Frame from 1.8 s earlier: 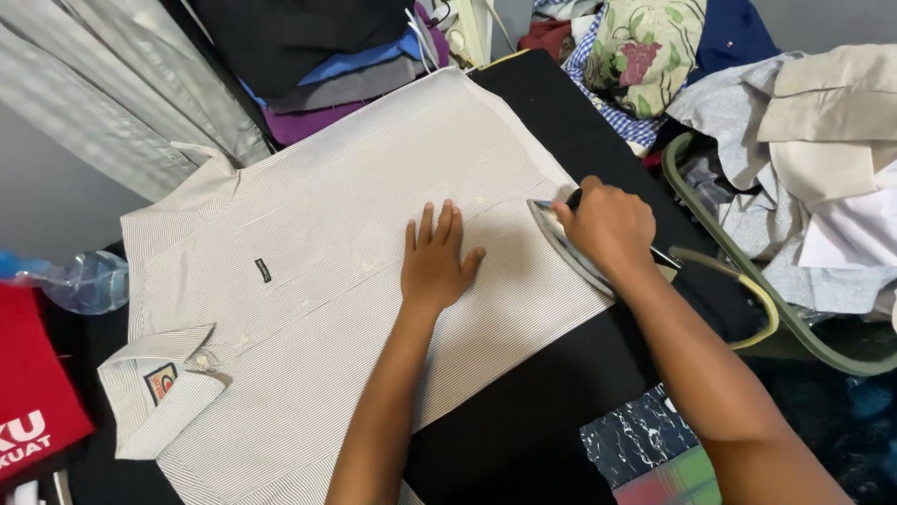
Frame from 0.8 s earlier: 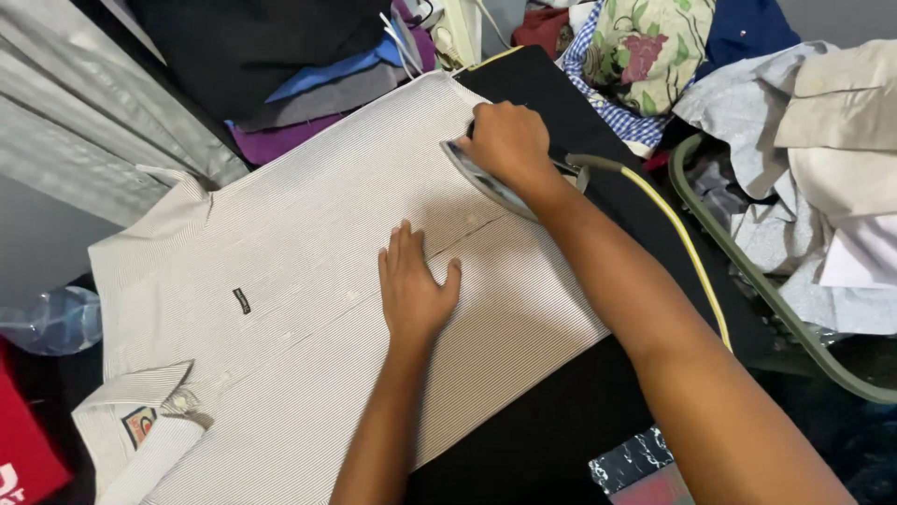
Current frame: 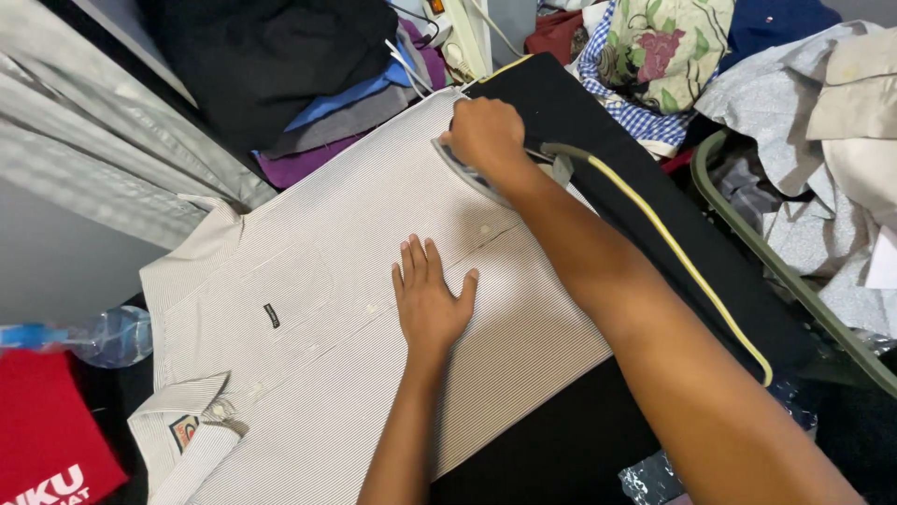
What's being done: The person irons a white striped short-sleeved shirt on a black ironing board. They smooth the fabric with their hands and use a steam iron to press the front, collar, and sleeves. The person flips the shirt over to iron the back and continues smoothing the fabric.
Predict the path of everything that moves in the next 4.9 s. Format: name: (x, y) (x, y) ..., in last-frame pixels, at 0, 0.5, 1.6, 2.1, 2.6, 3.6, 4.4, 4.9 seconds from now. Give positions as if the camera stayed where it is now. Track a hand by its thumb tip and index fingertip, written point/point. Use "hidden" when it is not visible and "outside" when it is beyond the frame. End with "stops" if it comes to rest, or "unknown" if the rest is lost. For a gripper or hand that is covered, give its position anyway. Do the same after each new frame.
white striped short-sleeved shirt: (371, 311) (371, 311) (371, 311) (371, 311) (378, 373) (386, 359) (217, 269) (294, 365)
steam iron with black handle: (488, 168) (553, 206) (708, 386) (753, 416) stops
left hand: (475, 273)/(428, 244) (468, 276)/(425, 249) outside outside outside outside unknown
right hand: (445, 135)/(466, 124) (522, 155)/(544, 146) (821, 307)/(796, 329) (806, 327)/(791, 318) (726, 428)/(727, 414) (619, 390)/(601, 372) (758, 61)/(737, 25) unknown

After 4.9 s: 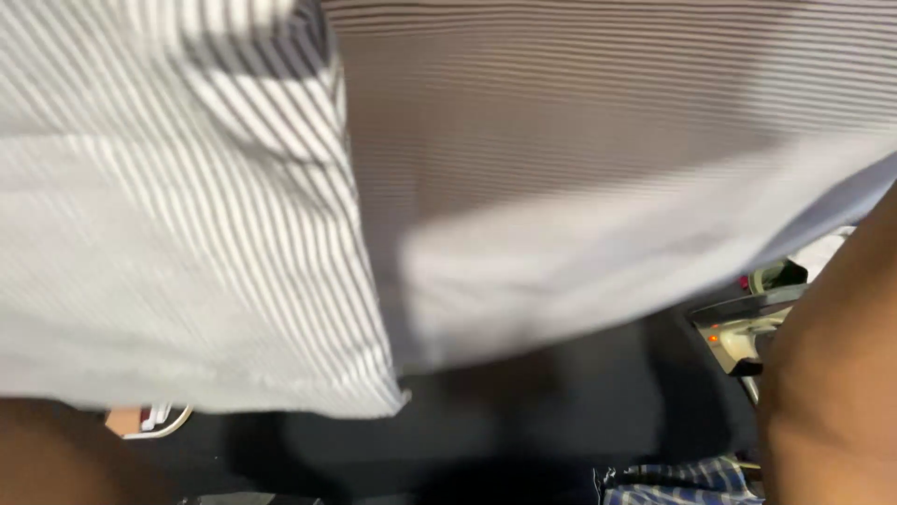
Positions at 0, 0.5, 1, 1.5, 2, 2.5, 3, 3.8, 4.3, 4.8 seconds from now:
white striped short-sleeved shirt: (431, 162) (441, 240) (425, 222) (435, 250) (443, 271) (460, 282) (460, 281) (457, 285) (427, 286) (428, 272)

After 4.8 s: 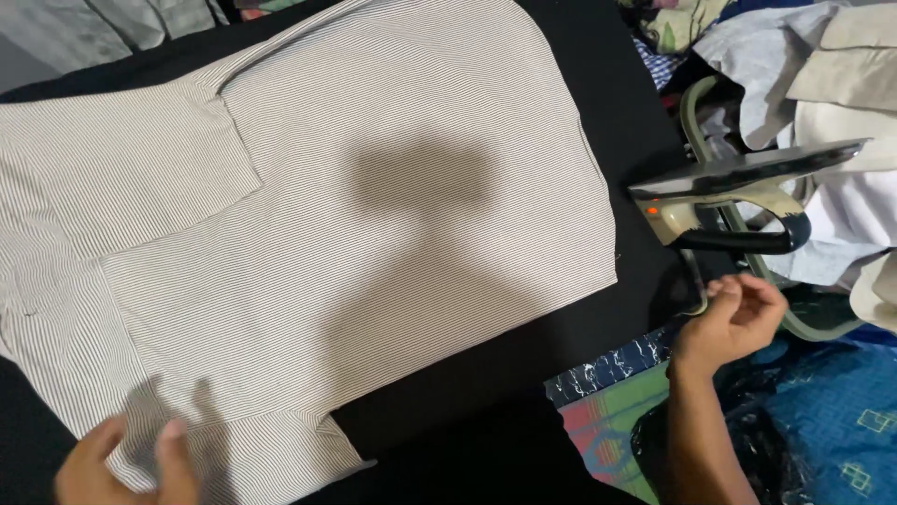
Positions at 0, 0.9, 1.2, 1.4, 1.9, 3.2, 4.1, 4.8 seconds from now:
steam iron with black handle: (736, 199) (554, 211) (508, 245) (542, 204) (557, 216) (551, 341) (502, 376) (594, 325)
left hand: (209, 398)/(159, 385) (425, 283)/(392, 237) (391, 238)/(364, 199) (395, 235)/(367, 195) (398, 234)/(368, 191) (359, 411)/(323, 332) (384, 414)/(352, 332) (462, 387)/(430, 321)
right hand: (734, 280)/(741, 280) (544, 204)/(579, 193) (467, 244)/(503, 228) (510, 180)/(551, 175) (530, 197)/(567, 189) (499, 373)/(557, 359) (442, 422)/(490, 404) (549, 339)/(606, 339)

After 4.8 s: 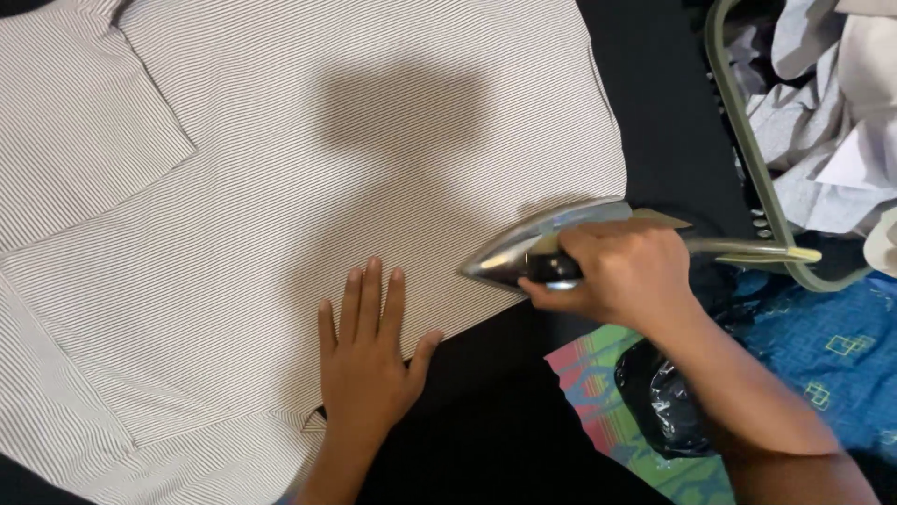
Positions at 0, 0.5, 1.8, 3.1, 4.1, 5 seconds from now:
steam iron with black handle: (568, 252) (543, 222) (605, 125) (581, 61) (606, 100) (637, 175)
left hand: (441, 335)/(397, 271) (429, 319)/(363, 262) (384, 312)/(303, 275) (383, 309)/(297, 272) (378, 314)/(299, 275) (376, 315)/(298, 275)
right hand: (525, 272)/(583, 264) (504, 222)/(553, 204) (599, 59)/(642, 67) outside (602, 45)/(638, 59) (638, 130)/(675, 141)

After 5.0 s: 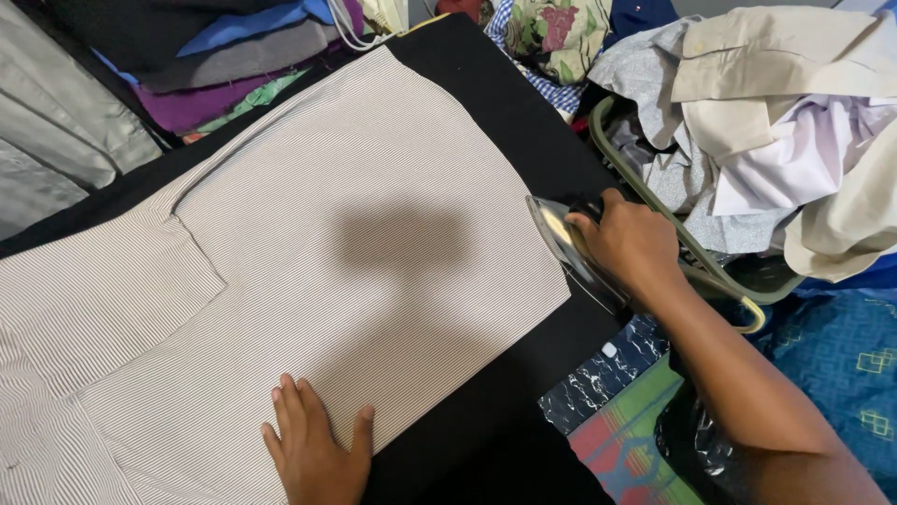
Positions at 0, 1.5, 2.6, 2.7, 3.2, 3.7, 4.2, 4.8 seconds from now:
white striped short-sleeved shirt: (273, 295) (273, 295) (291, 350) (286, 350) (255, 368) (239, 396) (222, 399) (226, 400)
steam iron with black handle: (582, 250) (444, 333) (282, 399) (266, 419) (186, 460) outside outside outside
left hand: (368, 409)/(298, 380) (257, 488)/(180, 474) outside outside outside outside outside outside
right hand: (569, 214)/(607, 217) (415, 340)/(445, 318) (245, 433)/(270, 386) (230, 455)/(250, 404) (139, 503)/(164, 448) outside outside outside

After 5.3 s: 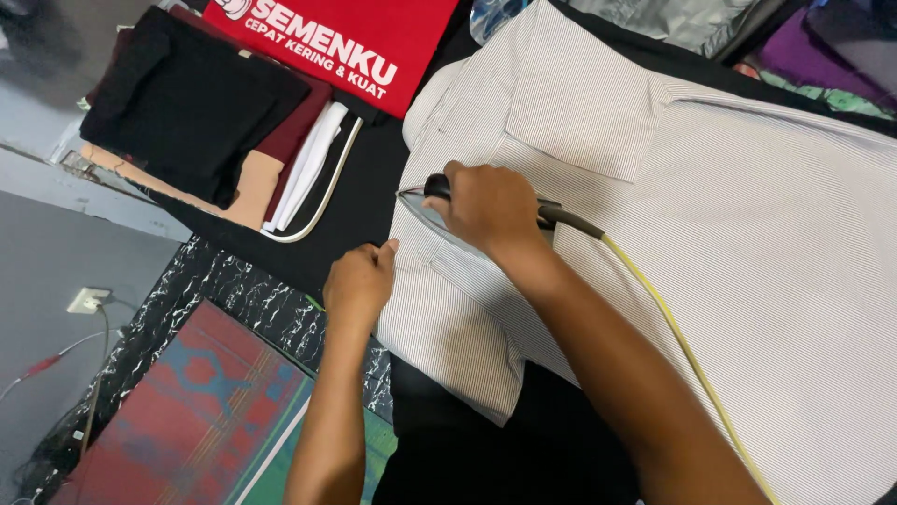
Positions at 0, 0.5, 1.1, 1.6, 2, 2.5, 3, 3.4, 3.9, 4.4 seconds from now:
white striped short-sleeved shirt: (659, 255) (657, 252) (657, 251) (658, 256) (657, 256) (654, 256) (658, 261) (659, 256) (649, 269) (638, 285)
steam iron with black handle: (469, 217) (470, 227) (470, 235) (464, 204) (469, 227) (502, 267) (540, 296) (536, 286) (471, 289) (450, 331)
left hand: (389, 243)/(386, 265) (391, 243)/(385, 268) (390, 249)/(381, 274) (391, 251)/(385, 277) (392, 250)/(386, 276) (394, 250)/(384, 278) (400, 258)/(392, 285) (411, 278)/(396, 292) (391, 338)/(387, 355) (395, 404)/(397, 406)
right hand: (434, 204)/(457, 192) (433, 223)/(453, 205) (433, 232)/(451, 211) (428, 192)/(452, 177) (429, 214)/(455, 203) (466, 255)/(492, 247) (501, 296)/(529, 285) (497, 280)/(523, 269) (437, 286)/(457, 266) (417, 341)/(430, 316)

